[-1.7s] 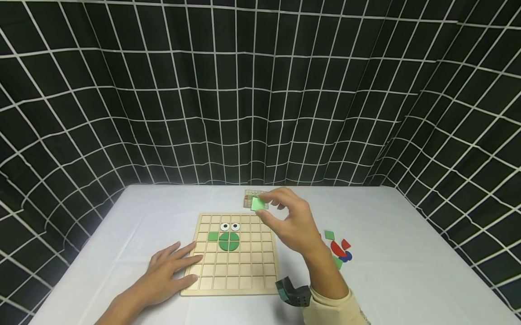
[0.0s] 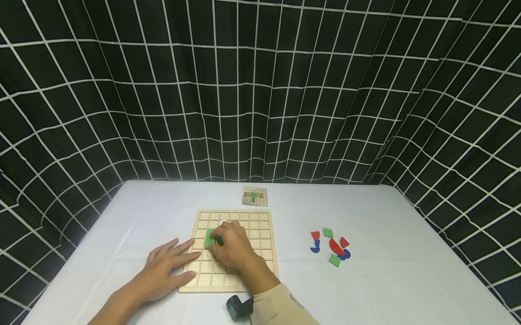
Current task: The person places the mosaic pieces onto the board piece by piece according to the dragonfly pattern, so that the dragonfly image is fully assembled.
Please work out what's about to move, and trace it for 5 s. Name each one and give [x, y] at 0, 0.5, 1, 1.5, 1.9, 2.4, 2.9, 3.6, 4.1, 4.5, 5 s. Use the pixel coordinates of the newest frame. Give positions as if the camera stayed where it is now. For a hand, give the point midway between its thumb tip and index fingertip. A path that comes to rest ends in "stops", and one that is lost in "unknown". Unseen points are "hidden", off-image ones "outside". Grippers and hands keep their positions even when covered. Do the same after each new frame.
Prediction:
red quarter-circle tile: [315, 235] [315, 235] [315, 235] [315, 235] [315, 235] [315, 235] [315, 235] [307, 232] [306, 233] [304, 218] [288, 204]
right hand: [213, 242] [214, 241] [229, 215] [257, 213] [300, 212] [318, 215] [320, 232] [312, 231] [312, 233] [310, 220] [295, 206]

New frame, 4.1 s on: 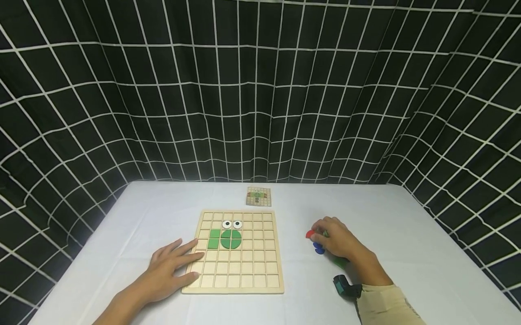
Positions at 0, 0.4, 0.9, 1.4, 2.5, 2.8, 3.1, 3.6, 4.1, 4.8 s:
red quarter-circle tile: [310, 235] [308, 219] [290, 205] [253, 203] [206, 223] [206, 227] [206, 228] [205, 230] stops
right hand: [316, 234] [314, 221] [298, 207] [261, 205] [211, 223] [208, 229] [208, 229] [207, 230] [218, 209] [269, 206]

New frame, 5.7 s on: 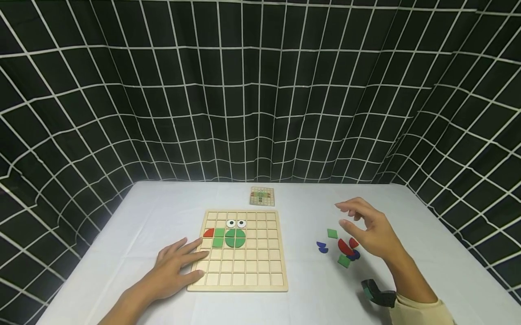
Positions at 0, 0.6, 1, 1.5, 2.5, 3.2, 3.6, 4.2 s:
red quarter-circle tile: [353, 243] [353, 243] [353, 243] [353, 241] [331, 206] [258, 205] [227, 210] [210, 220]
right hand: [345, 215] [360, 231] [358, 240] [359, 243] [339, 210] [267, 208] [236, 212] [217, 220]

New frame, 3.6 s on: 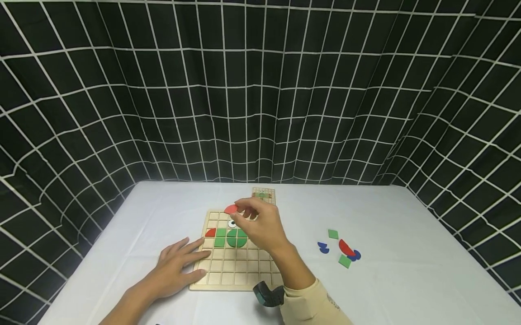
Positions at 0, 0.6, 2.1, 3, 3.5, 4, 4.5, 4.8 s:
red quarter-circle tile: [230, 209] [213, 219] [207, 243] stops
right hand: [238, 212] [219, 220] [211, 237] [253, 220] [302, 213] [331, 208] [336, 220] [335, 231]

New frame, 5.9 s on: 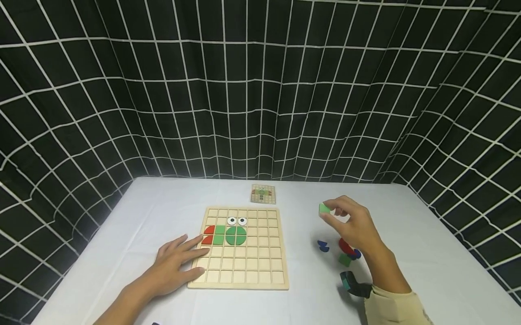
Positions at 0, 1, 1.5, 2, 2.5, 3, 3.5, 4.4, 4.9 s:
green square tile: [324, 209] [277, 202] [258, 206] [254, 218] [252, 228] stops
right hand: [328, 211] [278, 204] [260, 207] [255, 219] [254, 227] [254, 229] [257, 216] [328, 217] [347, 233]

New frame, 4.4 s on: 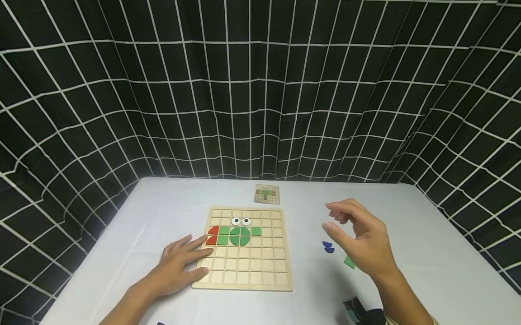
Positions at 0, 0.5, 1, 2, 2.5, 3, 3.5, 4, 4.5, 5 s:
green square tile: [349, 262] [349, 262] [349, 262] [349, 260] [347, 243] [328, 226] [294, 220] [266, 223] [258, 233] [256, 240]
right hand: [332, 218] [352, 235] [357, 255] [357, 263] [352, 247] [333, 231] [300, 223] [270, 225] [262, 233] [260, 240]

